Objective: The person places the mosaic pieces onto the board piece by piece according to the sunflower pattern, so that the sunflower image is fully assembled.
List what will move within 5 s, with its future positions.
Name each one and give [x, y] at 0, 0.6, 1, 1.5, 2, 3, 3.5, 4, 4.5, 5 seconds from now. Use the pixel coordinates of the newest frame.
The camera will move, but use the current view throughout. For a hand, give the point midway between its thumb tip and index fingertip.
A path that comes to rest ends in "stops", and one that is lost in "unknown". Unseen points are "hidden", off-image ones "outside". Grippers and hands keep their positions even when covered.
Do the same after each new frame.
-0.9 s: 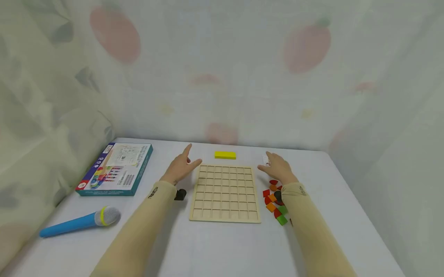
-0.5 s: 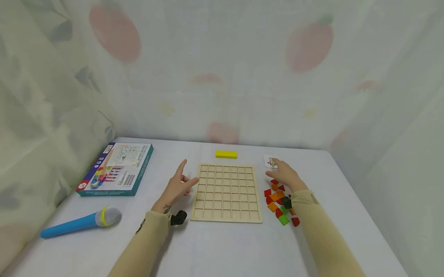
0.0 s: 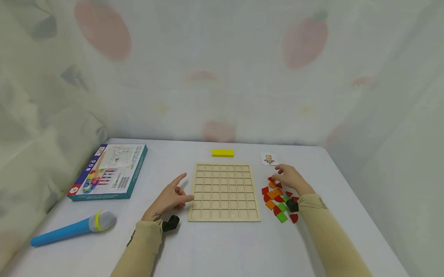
orange square tile: [278, 192] [278, 192] [278, 192] [237, 170] [224, 174] stops
red triangle tile: hidden hidden hidden hidden [279, 185] [279, 185] [278, 186] [275, 178] [218, 170] [216, 173]
left hand: [185, 186] [187, 197] stops
right hand: [269, 174] [273, 193] [274, 194] [234, 169] [220, 173] [271, 179] [275, 187] [270, 178] [215, 171] [211, 173]

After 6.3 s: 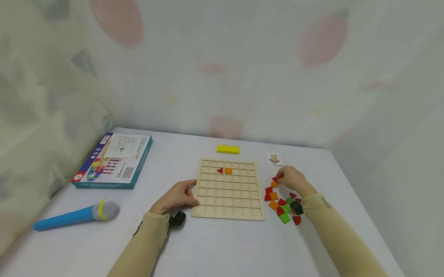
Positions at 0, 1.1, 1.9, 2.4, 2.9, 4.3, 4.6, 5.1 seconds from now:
red triangle tile: [270, 189] [240, 170] [236, 171] stops
orange round tile: [274, 185] [274, 185] [274, 185] [274, 185] [275, 184] [229, 177] stops
right hand: [271, 182] [235, 170] [230, 173] [247, 162] [269, 184] [225, 177] [238, 167] [271, 197]

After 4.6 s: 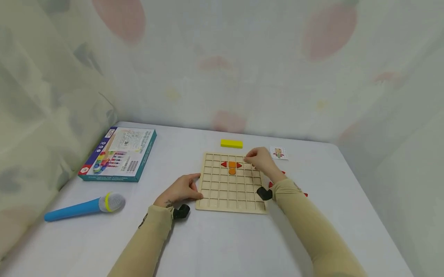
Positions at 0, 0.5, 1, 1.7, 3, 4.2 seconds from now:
orange square tile: [277, 199] [277, 199] [276, 199] [274, 201] [224, 171] [224, 171]
right hand: [241, 161] [274, 191] [272, 202] [271, 206] [219, 171] [271, 190]

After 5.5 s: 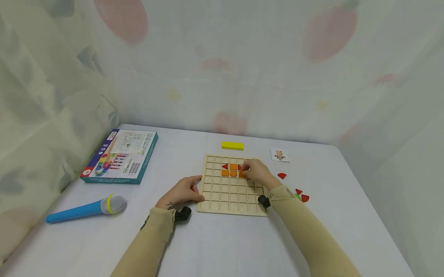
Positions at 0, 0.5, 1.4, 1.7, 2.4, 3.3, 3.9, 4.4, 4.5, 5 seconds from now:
orange square tile: [302, 205] [302, 205] [302, 205] [301, 204] [285, 184] [235, 180] stops
right hand: [237, 173] [236, 173] [290, 198] [298, 209] [279, 186] [231, 179] [238, 175] [295, 184] [298, 189] [295, 193]

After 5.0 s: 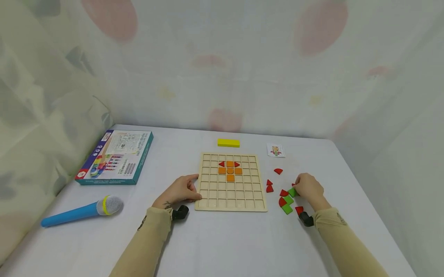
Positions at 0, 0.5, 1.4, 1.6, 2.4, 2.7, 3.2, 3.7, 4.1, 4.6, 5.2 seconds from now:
red triangle tile: [294, 185] [246, 176] [239, 178] stops
red triangle tile: [269, 182] [269, 182] [269, 182] [269, 182] [268, 181] [246, 167] [221, 174] stops
right hand: [291, 188] [244, 176] [238, 173] [250, 166] [262, 180] [241, 168] [218, 175] [216, 180] [216, 180] [219, 173] [220, 180]

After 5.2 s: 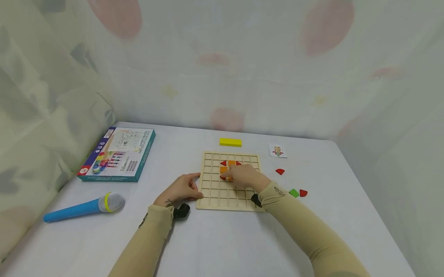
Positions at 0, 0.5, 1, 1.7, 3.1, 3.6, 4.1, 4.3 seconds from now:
green square tile: [294, 193] [294, 193] [294, 193] [293, 193] [232, 185] stops
right hand: [221, 180] [221, 180] [223, 172] [286, 193] [226, 185] [258, 178] [286, 204] [285, 201]

